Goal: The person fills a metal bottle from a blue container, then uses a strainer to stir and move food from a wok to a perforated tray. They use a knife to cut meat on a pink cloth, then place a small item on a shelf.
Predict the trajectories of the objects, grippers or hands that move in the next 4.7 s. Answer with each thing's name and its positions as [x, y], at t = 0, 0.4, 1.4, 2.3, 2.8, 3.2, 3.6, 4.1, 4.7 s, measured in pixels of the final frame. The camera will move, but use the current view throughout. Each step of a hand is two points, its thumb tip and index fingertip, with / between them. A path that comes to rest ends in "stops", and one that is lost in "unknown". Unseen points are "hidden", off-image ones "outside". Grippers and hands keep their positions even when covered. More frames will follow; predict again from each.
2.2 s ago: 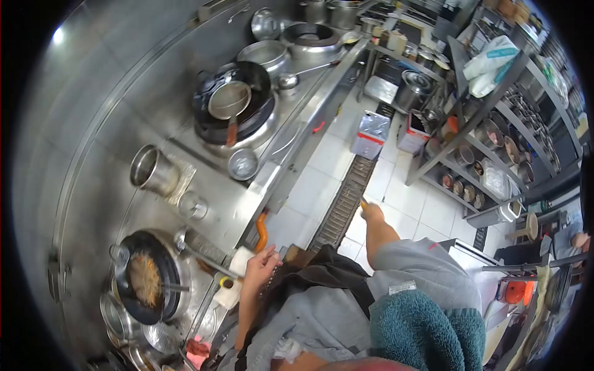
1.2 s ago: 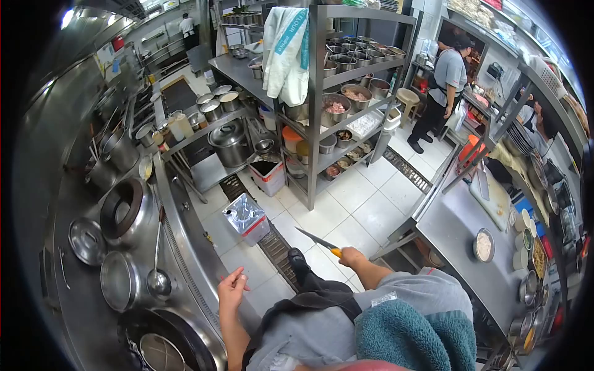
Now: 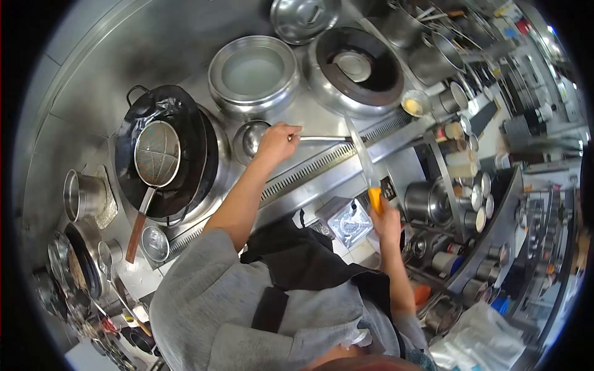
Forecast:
knife with orange handle: [367, 169] [283, 91] [330, 335] outside outside outside outside outside outside
left hand: [298, 141]/[300, 132] [234, 86]/[232, 78] [362, 195]/[374, 190] outside outside outside outside outside outside
right hand: [371, 208]/[378, 200] [312, 105]/[312, 100] [312, 340]/[313, 339] outside outside outside outside outside outside

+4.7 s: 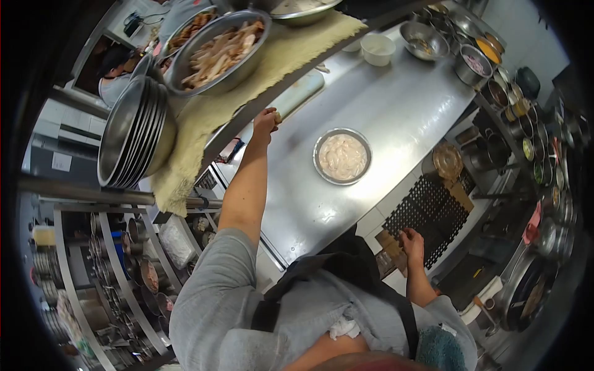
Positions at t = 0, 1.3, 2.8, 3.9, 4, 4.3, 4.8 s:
left hand: [277, 114]/[276, 109] [252, 289]/[251, 289] outside outside outside/[182, 370] [263, 339]/[265, 339] [251, 336]/[249, 334]
right hand: [403, 234]/[405, 231] [384, 222]/[389, 219] [92, 263]/[84, 256] [59, 205]/[55, 208] [58, 214]/[54, 216] [58, 219]/[54, 219] [57, 219]/[53, 221]

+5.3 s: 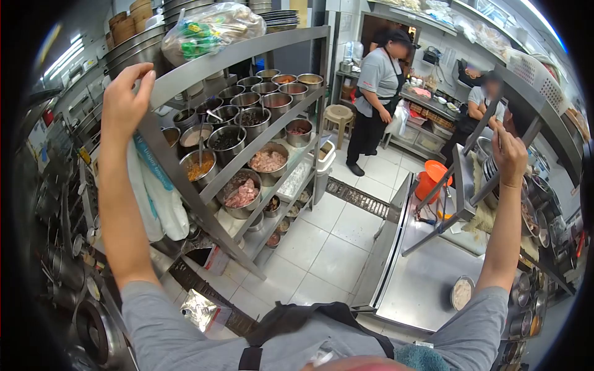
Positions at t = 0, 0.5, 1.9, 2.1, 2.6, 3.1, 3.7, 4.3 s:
left hand: [153, 76]/[149, 71] [169, 87]/[158, 88] stops

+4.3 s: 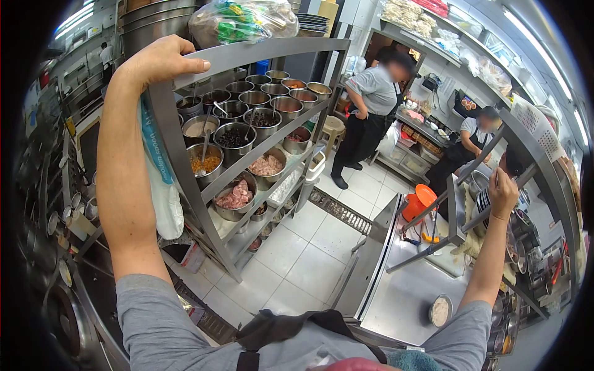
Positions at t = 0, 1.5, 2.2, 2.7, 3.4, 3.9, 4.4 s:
left hand: [205, 66]/[187, 65] [328, 315]/[330, 306] outside outside outside [450, 340]/[458, 332] [454, 344]/[462, 335]
right hand: [496, 171]/[499, 169] outside outside outside unknown

